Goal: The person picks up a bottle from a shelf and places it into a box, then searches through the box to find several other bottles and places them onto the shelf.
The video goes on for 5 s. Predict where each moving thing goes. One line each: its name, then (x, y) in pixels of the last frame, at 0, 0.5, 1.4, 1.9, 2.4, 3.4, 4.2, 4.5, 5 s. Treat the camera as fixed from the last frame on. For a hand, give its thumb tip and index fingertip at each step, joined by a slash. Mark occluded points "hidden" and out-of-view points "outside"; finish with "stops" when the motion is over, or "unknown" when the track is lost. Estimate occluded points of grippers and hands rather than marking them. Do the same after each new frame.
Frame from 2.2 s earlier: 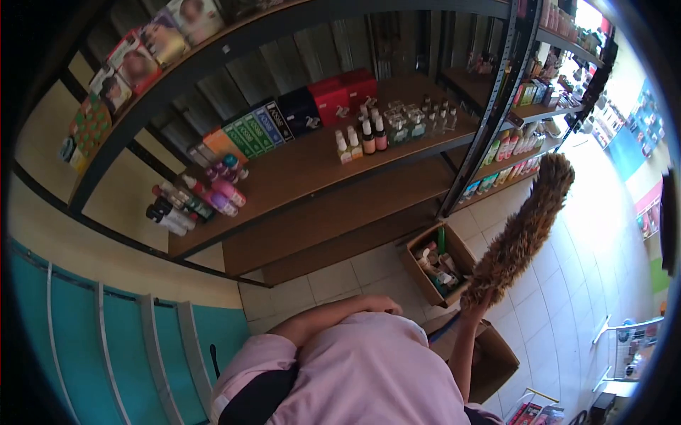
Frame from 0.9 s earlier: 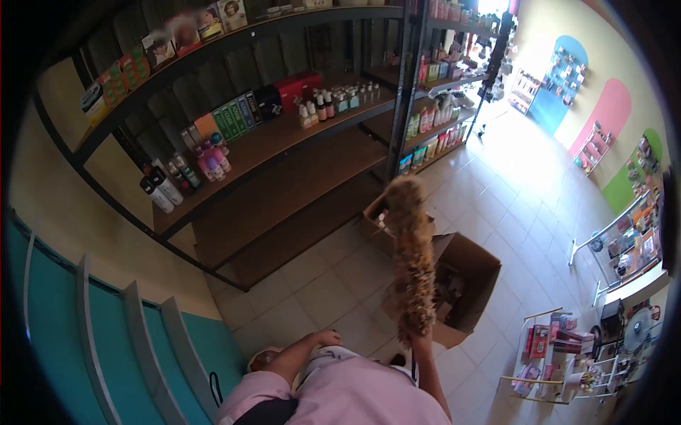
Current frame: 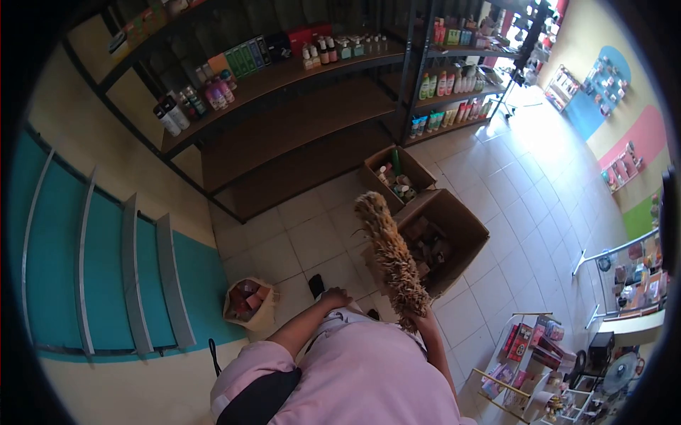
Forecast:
brown feather duster: (394, 260) (428, 236) (487, 260) (488, 263) (490, 261) (488, 262) (491, 268) (490, 265) (488, 260)
left hand: (352, 300)/(343, 296) (355, 301)/(355, 292) (383, 266)/(382, 264) (389, 268)/(397, 255) (408, 268)/(412, 261) (415, 243)/(419, 237) (429, 243)/(428, 242) (427, 246)/(423, 244) (434, 219)/(441, 223)
right hand: (407, 312)/(408, 307) (429, 293)/(430, 288) (451, 279)/(455, 283) (454, 275)/(458, 280) (451, 280)/(454, 283) (451, 278)/(455, 283) (448, 282)/(453, 287) (450, 278)/(455, 283) (453, 278)/(457, 282)

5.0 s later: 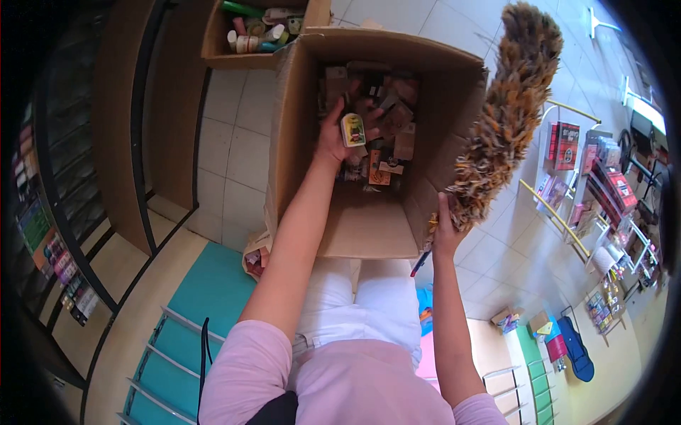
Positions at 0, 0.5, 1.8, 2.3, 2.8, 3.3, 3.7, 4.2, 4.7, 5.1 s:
brown feather duster: (504, 125) (365, 136) (164, 347) (111, 289) (104, 289) (100, 288) (95, 293) (95, 287) stops
small yellow-label bottle with black cap: (352, 125) hidden (128, 304) (87, 242) (38, 221) (35, 197) (30, 211) (28, 217) (28, 205) (27, 205)
left hand: (339, 98)/(360, 86) (311, 175)/(323, 138) (123, 296)/(124, 287) (85, 245)/(86, 233) (77, 258)/(75, 232) (74, 262)/(77, 239) (69, 268)/(71, 242) (71, 261)/(73, 238) (73, 259)/(77, 238) (74, 258)/(78, 236)
right hand: (444, 201)/(455, 194) (433, 302)/(436, 297) (139, 336)/(140, 317) (85, 252)/(80, 239) (38, 223)/(34, 214) (35, 196)/(30, 192) (28, 207)/(23, 205) (26, 211)/(24, 217) (27, 198)/(27, 203) (25, 199)/(25, 204)

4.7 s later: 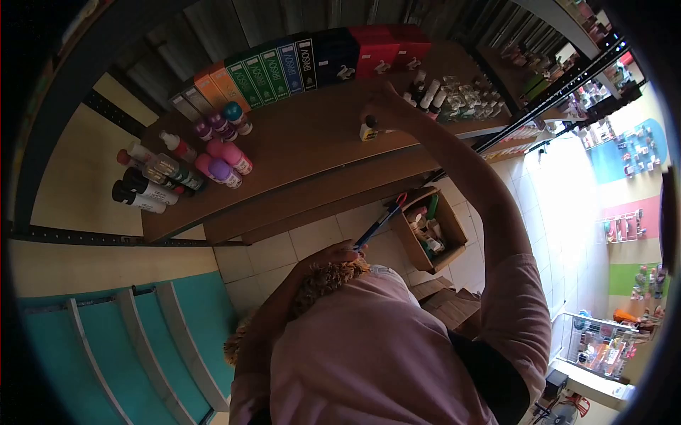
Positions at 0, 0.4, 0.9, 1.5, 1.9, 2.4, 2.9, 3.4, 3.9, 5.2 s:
brown feather duster: (318, 284) (319, 281) (319, 282) (321, 282) (319, 284) (323, 284) (323, 285) (323, 286) (324, 286) (316, 301)
left hand: (357, 254)/(364, 246) (358, 255)/(365, 246) (358, 255)/(365, 247) (358, 254)/(364, 246) (358, 255)/(364, 247) (363, 255)/(369, 248) (361, 254)/(365, 247) (361, 255)/(366, 247) (362, 255)/(367, 249) (371, 328)/(375, 320)
right hand: (378, 129)/(366, 122) (379, 127)/(370, 122) (381, 124)/(371, 120) (384, 124)/(373, 118) (395, 104)/(383, 86) (401, 110)/(397, 97) (384, 123)/(371, 112) (389, 124)/(379, 120) (384, 124)/(376, 119) (372, 344)/(378, 310)

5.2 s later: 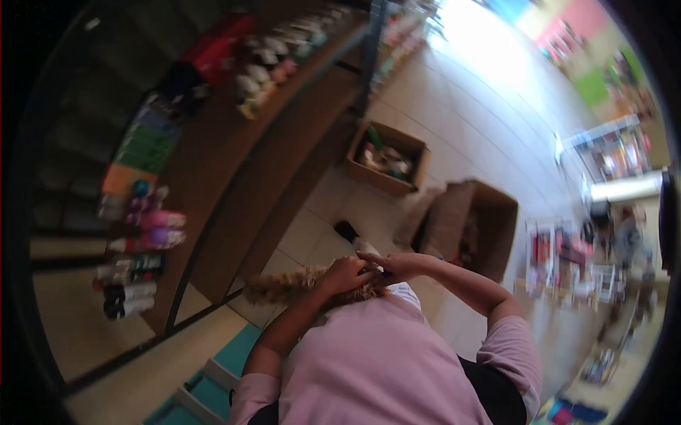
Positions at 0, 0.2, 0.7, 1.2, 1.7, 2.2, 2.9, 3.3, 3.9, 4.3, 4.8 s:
brown feather duster: (303, 285) (376, 276) (519, 277) (515, 236) (520, 245) (520, 244) (518, 250) (519, 248) (545, 250) (535, 255) (489, 260)
left hand: (373, 275)/(372, 265) (396, 298)/(402, 289) (468, 278)/(471, 279) (448, 269)/(446, 262) (443, 249)/(452, 242) (455, 231)/(451, 222) (451, 219)/(445, 209) (448, 216)/(445, 211) (516, 226)/(514, 223) (513, 237)/(512, 236) (454, 240)/(450, 234)
right hand: (380, 288)/(363, 254) (422, 313)/(423, 299) (493, 315)/(494, 316) (495, 269)/(496, 269) (496, 274)/(497, 272) (497, 272)/(498, 271) (495, 275)/(496, 273) (495, 274)/(496, 274) (511, 303)/(512, 299) (517, 300)/(516, 303) (485, 313)/(485, 313)

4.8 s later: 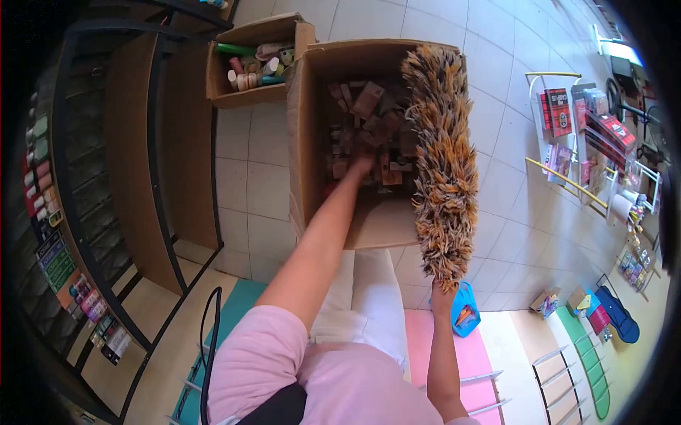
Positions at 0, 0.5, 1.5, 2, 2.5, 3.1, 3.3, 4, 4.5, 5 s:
brown feather duster: (444, 170) (454, 170) (295, 206) (145, 288) (53, 235) hidden hidden hidden hidden hidden
small peach-label bottle with white cap: hidden hidden hidden (140, 341) (81, 351) (33, 261) (34, 236) (33, 213) (39, 200) (39, 204)
left hand: (374, 144)/(367, 135) (345, 98)/(331, 90) (202, 192)/(209, 162) (123, 329)/(116, 306) (76, 341)/(75, 330) (33, 258)/(33, 250) (34, 232)/(34, 226) (39, 209)/(37, 201) (47, 202)/(44, 191) (46, 205)/(44, 195)
right hand: (437, 275)/(439, 271) (423, 286)/(425, 282) (422, 307)/(420, 303) (282, 348)/(280, 336) (184, 328)/(190, 322) (70, 193)/(85, 206) (68, 183)/(83, 197) (51, 172)/(68, 189) (61, 171)/(74, 192) (67, 172)/(83, 199)

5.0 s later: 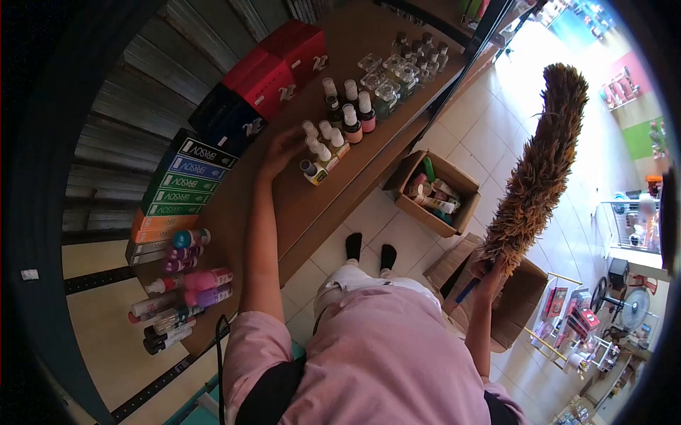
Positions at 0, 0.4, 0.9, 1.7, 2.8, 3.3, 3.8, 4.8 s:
brown feather duster: (541, 172) (538, 174) (537, 175) (540, 196) (558, 340) (554, 328) (541, 304) (539, 304)
left hand: (305, 144)/(305, 127) (304, 145)/(304, 128) (297, 139)/(301, 124) outside outside (492, 342)/(493, 338) (483, 305)/(483, 295) (479, 265)/(473, 256)
right hand: (501, 254)/(489, 271) (501, 255)/(490, 267) (499, 259)/(490, 266) (516, 267)/(503, 285) (513, 380)/(511, 376) (522, 357)/(524, 355) (512, 331)/(515, 331) (510, 332)/(513, 331)

